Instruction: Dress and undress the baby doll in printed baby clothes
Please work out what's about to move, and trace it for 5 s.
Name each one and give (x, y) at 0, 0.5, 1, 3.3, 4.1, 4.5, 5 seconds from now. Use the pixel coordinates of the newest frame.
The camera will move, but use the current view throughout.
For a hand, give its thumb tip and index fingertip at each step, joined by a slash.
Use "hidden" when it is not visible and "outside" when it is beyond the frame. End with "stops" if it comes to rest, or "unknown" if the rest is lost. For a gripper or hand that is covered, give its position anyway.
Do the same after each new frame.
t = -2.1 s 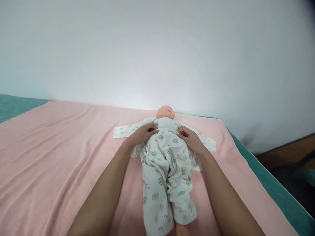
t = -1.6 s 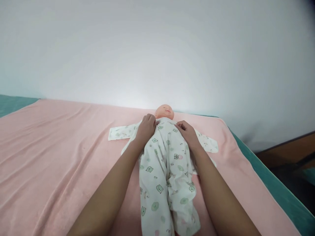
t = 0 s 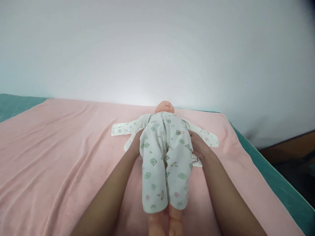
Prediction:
baby doll: (165, 134) (167, 134) (168, 135) (166, 135) (167, 144) (167, 153) (167, 153)
green-printed white baby pants: (166, 154) (167, 153) (170, 160) (167, 159) (167, 157) (166, 155) (167, 165)
right hand: (180, 138)/(176, 132) (181, 132)/(176, 132) (180, 136)/(177, 132) (180, 132)/(177, 130) (182, 159)/(179, 150) (182, 165)/(176, 160) (195, 184)/(188, 181)

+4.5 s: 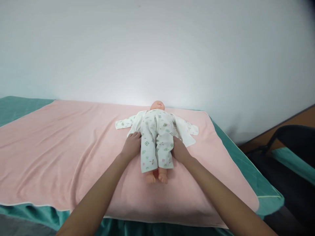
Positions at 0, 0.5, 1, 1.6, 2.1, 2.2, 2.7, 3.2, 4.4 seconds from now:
green-printed white baby pants: (157, 139) (157, 142) (157, 141) (158, 146) (157, 141) (157, 141) (159, 147) (155, 149) (155, 149)
green-printed white baby shirt: (139, 123) (139, 123) (139, 123) (139, 123) (139, 123) (139, 123) (139, 123) (139, 123) (155, 124)
left hand: (141, 142)/(144, 143) (134, 162)/(139, 154) (139, 178)/(142, 177) (143, 186)/(150, 180) (160, 170)/(162, 169) (158, 169)/(161, 170) (159, 185)/(160, 188) (134, 147)/(131, 143) (130, 117)/(132, 120)
right hand: (169, 146)/(165, 143) (176, 152)/(172, 152) (157, 173)/(152, 170) (169, 180)/(167, 181) (174, 173)/(171, 171) (174, 174)/(172, 173) (181, 190)/(177, 189) (179, 159)/(174, 157) (178, 122)/(178, 117)

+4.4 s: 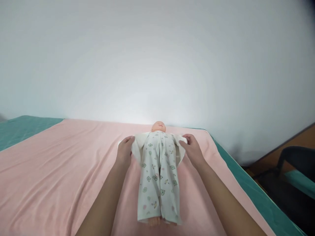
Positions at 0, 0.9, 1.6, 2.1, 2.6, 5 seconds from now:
green-printed white baby shirt: (158, 142) (158, 150) (160, 150) (160, 151) (160, 151) (160, 148)
left hand: (136, 139)/(138, 142) (157, 131)/(157, 133) (158, 130)/(159, 131) (159, 131)/(158, 130) (159, 133)/(160, 133) (157, 138)/(160, 136)
right hand: (182, 144)/(182, 139) (162, 131)/(165, 135) (162, 130)/(160, 130) (161, 133)/(160, 132) (163, 133)/(161, 133) (162, 143)/(158, 145)

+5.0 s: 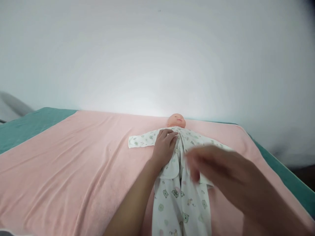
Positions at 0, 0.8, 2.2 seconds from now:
left hand: (177, 138)/(180, 134) (181, 136)/(181, 137) (182, 154)/(182, 156)
right hand: (195, 157)/(184, 157) (185, 136)/(184, 135) (191, 152)/(192, 156)

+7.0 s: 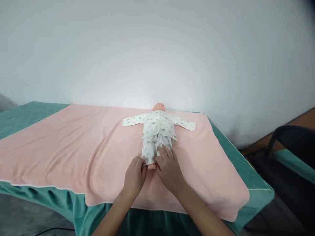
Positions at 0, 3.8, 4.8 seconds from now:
white baby garment with teal prints: hidden (173, 144) (197, 146)
left hand: (144, 166)/(145, 167) (172, 151)/(170, 133) (149, 124)/(151, 121)
right hand: (158, 163)/(155, 162) (173, 141)/(175, 128) unknown

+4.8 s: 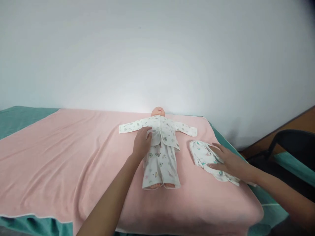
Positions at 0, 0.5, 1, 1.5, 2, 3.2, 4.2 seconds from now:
green-printed white baby shirt: (160, 132) (158, 129) (158, 129) (159, 129) (158, 128) (156, 126) (143, 132)
white baby garment with teal prints: (205, 158) (216, 158) stops
left hand: (150, 133)/(152, 129) (155, 116)/(158, 115) (157, 116)/(160, 115) (162, 119)/(161, 121) (163, 126)/(159, 128) (136, 123)/(137, 122) (132, 126)/(135, 121)

